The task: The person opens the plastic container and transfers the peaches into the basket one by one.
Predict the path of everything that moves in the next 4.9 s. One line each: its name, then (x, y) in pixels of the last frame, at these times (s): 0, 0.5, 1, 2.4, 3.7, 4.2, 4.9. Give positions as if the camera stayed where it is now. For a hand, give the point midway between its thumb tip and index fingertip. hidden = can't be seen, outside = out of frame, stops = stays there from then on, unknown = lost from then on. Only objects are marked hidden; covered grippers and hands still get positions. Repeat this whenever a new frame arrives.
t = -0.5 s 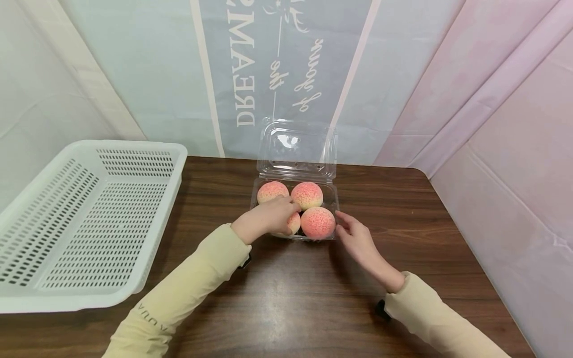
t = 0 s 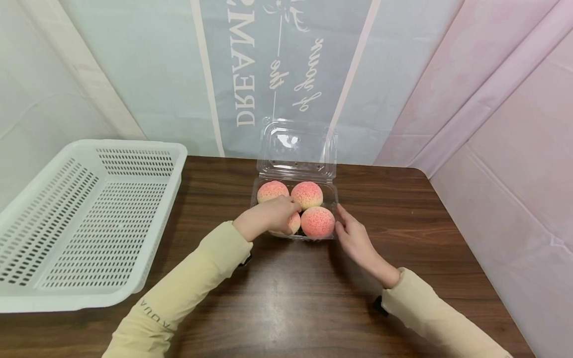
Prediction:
pink and yellow peach: (284, 222) (284, 222) (283, 221) (289, 211) (289, 195) (290, 190) (289, 184)
left hand: (299, 224) (298, 227) (298, 226) (303, 215) (306, 201) (305, 195) (305, 190)

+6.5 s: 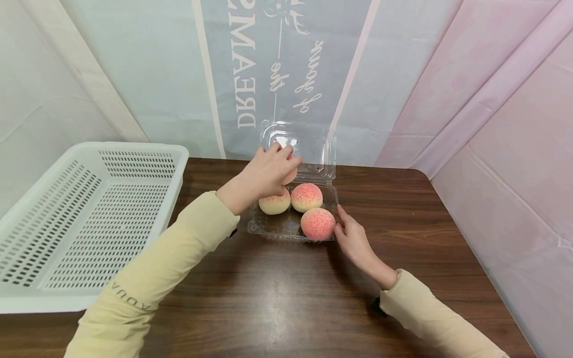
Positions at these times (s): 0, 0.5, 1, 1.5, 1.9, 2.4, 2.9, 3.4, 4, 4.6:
pink and yellow peach: (279, 171) (278, 170) (275, 171) (271, 172) (266, 172) (260, 169) (254, 165) (248, 162) (234, 159) (221, 156)
left hand: (296, 180) (293, 177) (290, 176) (286, 176) (281, 177) (272, 177) (266, 168) (259, 166) (247, 162) (233, 160)

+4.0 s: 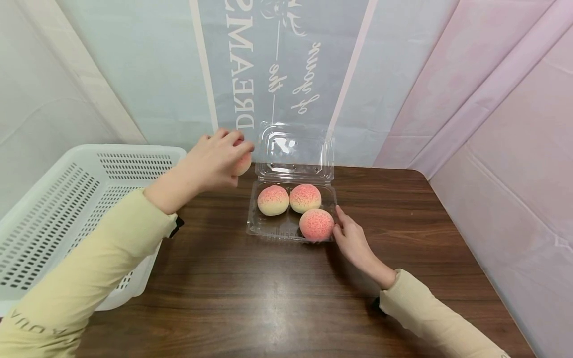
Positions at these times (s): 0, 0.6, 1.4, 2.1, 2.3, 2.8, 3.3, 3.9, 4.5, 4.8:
pink and yellow peach: (233, 160) (220, 158) (198, 153) (174, 152) (168, 151) (156, 154) (146, 158) (139, 163) (136, 170) (135, 173)
left hand: (245, 163) (231, 161) (210, 156) (185, 154) (180, 155) (169, 157) (158, 160) (151, 163) (148, 172) (147, 174)

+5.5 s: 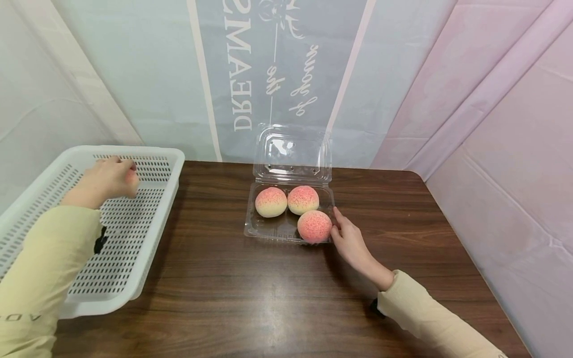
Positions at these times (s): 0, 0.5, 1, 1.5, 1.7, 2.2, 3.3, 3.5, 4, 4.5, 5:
pink and yellow peach: (121, 181) (115, 188) (116, 194) (114, 197) stops
left hand: (132, 177) (127, 187) (128, 195) (125, 195) (121, 190) (128, 181) (139, 173) (144, 172) (152, 171) (160, 171) (168, 171)

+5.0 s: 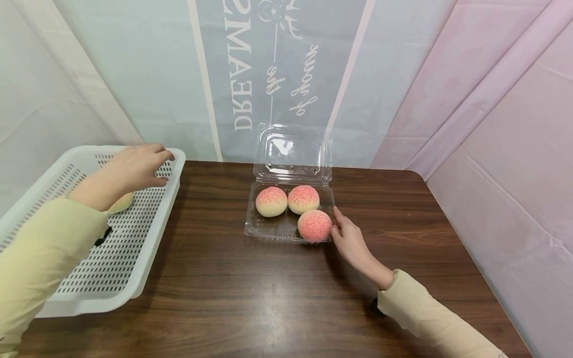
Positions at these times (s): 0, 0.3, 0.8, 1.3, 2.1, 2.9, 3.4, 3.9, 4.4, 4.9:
left hand: (169, 171) (174, 171) (184, 169) (193, 168) (207, 167) (221, 169) (229, 174) (237, 175) (245, 177) (251, 179)

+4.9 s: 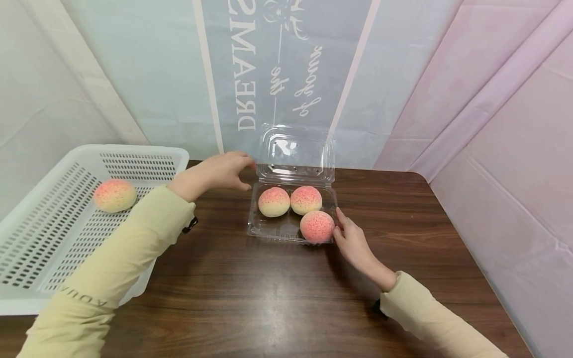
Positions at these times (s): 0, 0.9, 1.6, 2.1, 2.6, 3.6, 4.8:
left hand: (254, 179) (265, 185) (269, 190) (272, 192) (277, 197) (284, 202) (287, 214)

